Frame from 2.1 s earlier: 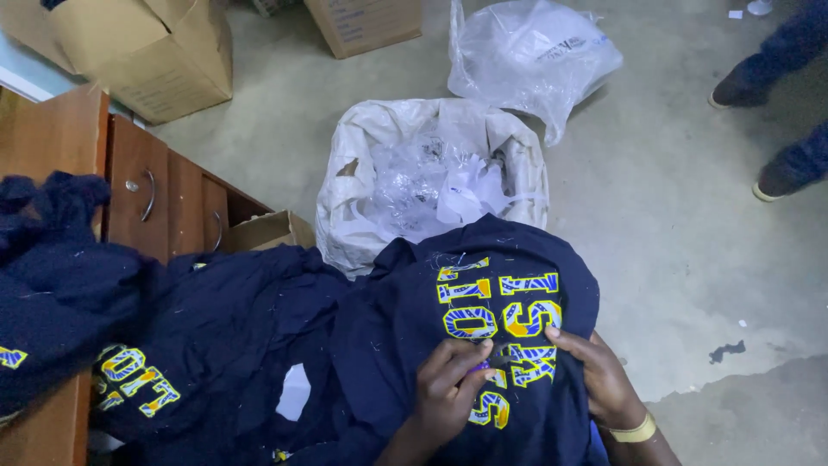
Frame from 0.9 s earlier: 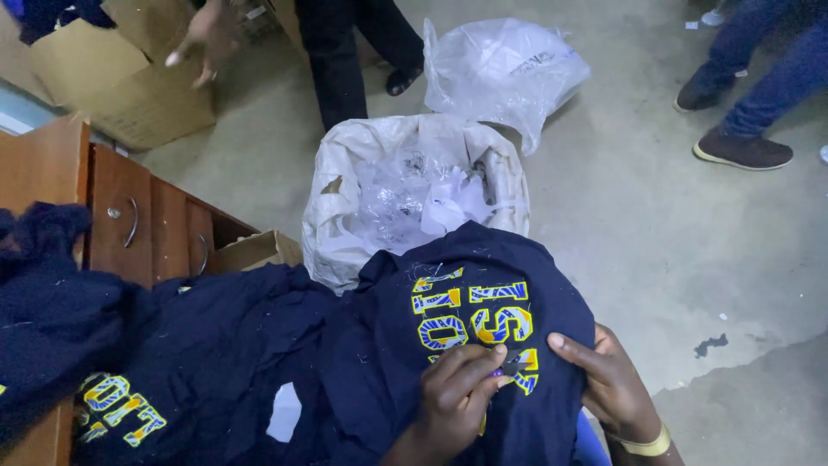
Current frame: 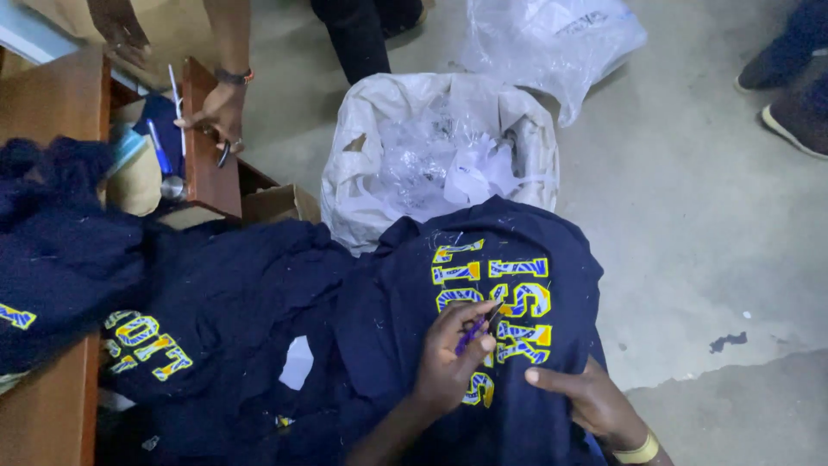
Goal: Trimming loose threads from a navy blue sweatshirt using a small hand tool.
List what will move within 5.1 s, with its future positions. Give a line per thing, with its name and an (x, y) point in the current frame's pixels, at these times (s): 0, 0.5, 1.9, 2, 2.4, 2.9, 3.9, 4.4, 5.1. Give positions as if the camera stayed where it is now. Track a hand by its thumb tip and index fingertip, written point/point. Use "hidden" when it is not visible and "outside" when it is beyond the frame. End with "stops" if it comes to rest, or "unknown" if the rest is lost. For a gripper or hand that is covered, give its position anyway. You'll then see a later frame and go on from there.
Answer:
navy sweatshirt with yellow lettering: (481, 324) (475, 322) (473, 326) (476, 325) (468, 333) (484, 330) (460, 330) (468, 327) (467, 327)
purple thread snips: (476, 330) (444, 349) (474, 362) (477, 363) (447, 355) (472, 400) (442, 351) (451, 350) (451, 343)
left hand: (499, 347)/(496, 313) (460, 350)/(441, 304) (480, 370)/(480, 354) (480, 368)/(483, 356) (465, 360)/(463, 336) (481, 411)/(485, 387) (449, 348)/(443, 326) (454, 351)/(450, 335) (450, 344)/(448, 330)
right hand: (531, 381)/(525, 339) (529, 349)/(525, 304) (528, 365)/(529, 317) (532, 362)/(530, 319) (520, 346)/(506, 316) (548, 356)/(537, 340) (529, 301)/(499, 288) (515, 312)/(498, 302) (519, 319)/(509, 308)

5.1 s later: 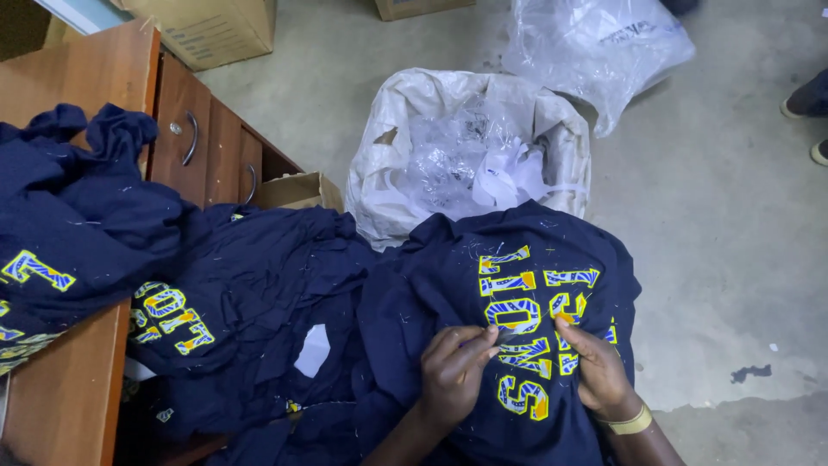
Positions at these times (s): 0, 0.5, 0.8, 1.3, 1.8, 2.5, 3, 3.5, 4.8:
purple thread snips: (497, 342) (491, 346) (501, 346) (506, 351) (507, 351) (507, 354) (512, 352) (513, 364) (516, 369)
left hand: (494, 343)/(495, 329) (490, 351)/(488, 331) (497, 343)/(501, 334) (510, 349)/(508, 327) (510, 351)/(508, 328) (511, 354)/(505, 335) (517, 351)/(511, 329) (520, 364)/(509, 345) (523, 369)/(508, 350)
right hand: (560, 325)/(548, 313) (561, 328)/(551, 315) (564, 328)/(549, 313) (551, 332)/(554, 293) (552, 332)/(551, 297) (559, 334)/(554, 299) (550, 366)/(547, 332) (534, 347)/(547, 314) (535, 344)/(554, 310)

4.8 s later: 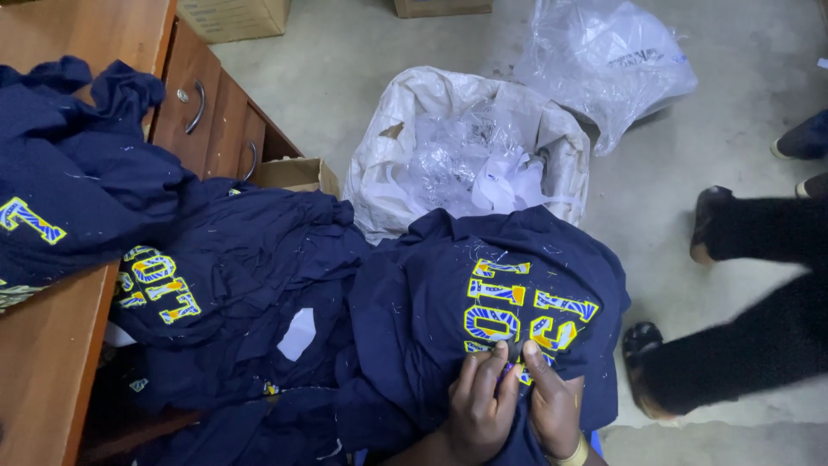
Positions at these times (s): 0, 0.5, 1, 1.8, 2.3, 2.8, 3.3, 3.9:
purple thread snips: (508, 366) (509, 367) (509, 367) (495, 322) (484, 316) (473, 310) (460, 312) (472, 337)
left hand: (515, 367)/(503, 347) (520, 368)/(504, 347) (518, 366)/(503, 346) (485, 330)/(503, 319) (479, 318)/(498, 316) (485, 321)/(498, 310) (477, 325)/(484, 307) (478, 341)/(481, 326)
right hand: (530, 344)/(551, 312) (530, 345)/(546, 317) (529, 348)/(541, 322) (538, 373)/(533, 349) (540, 352)/(540, 322) (539, 358)/(536, 332) (539, 382)/(541, 361) (546, 362)/(531, 324)

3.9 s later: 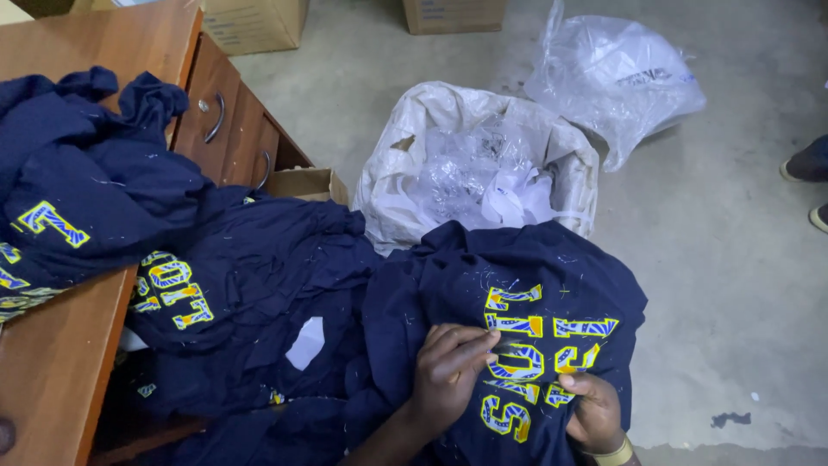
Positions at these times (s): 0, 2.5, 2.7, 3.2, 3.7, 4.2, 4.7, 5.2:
purple thread snips: (488, 346) (486, 347) (486, 345) (481, 365) (485, 364) (485, 364) (486, 361) (509, 351)
left hand: (494, 350)/(497, 335) (481, 344)/(488, 336) (480, 345)/(485, 335) (493, 372)/(480, 347) (496, 367)/(481, 345) (493, 363)/(479, 348) (491, 361)/(484, 342) (506, 351)/(514, 340)

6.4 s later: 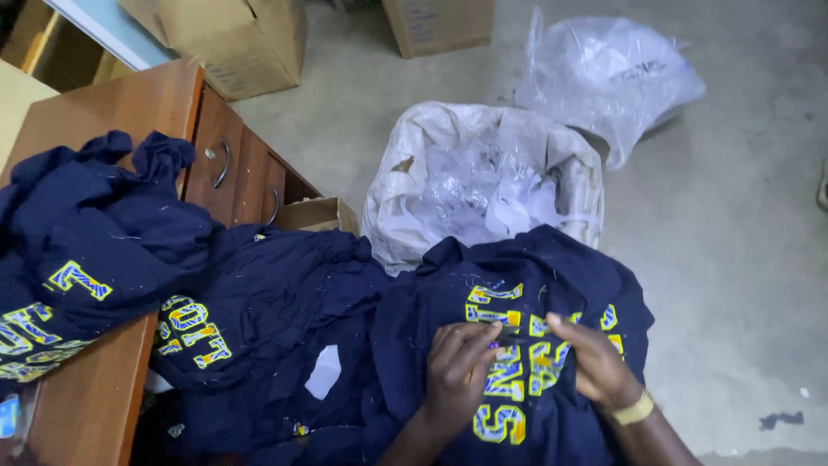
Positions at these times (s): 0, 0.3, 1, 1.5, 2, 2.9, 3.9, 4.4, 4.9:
purple thread snips: (493, 343) (494, 345) (490, 349) (491, 345) (484, 354) (446, 342) (430, 348) (468, 361) (453, 370)
left hand: (499, 343)/(499, 323) (496, 345)/(494, 328) (486, 350)/(484, 337) (480, 346)/(485, 337) (486, 355)/(504, 344) (467, 341)/(452, 302) (437, 357)/(427, 320) (474, 371)/(471, 341) (461, 367)/(462, 350)
right hand: (554, 319)/(537, 312) (578, 374)/(561, 325) (571, 344)/(537, 344) (570, 355)/(548, 350) (552, 373)/(545, 360) (531, 384)/(513, 350) (537, 372)/(524, 360) (536, 378)/(526, 350) (537, 351)/(519, 346)

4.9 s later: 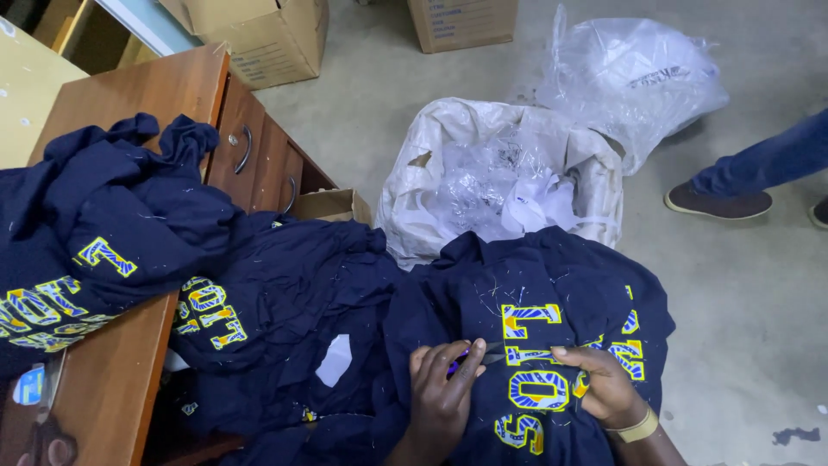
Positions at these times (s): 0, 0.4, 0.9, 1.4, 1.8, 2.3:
purple thread snips: (471, 362) (471, 352) (477, 347) (482, 359) (486, 356) (488, 369)
right hand: (553, 348)/(535, 343) (560, 368)/(549, 354) (558, 376)/(538, 365) (546, 396)/(523, 385) (549, 392)/(526, 370) (533, 392)/(503, 379)

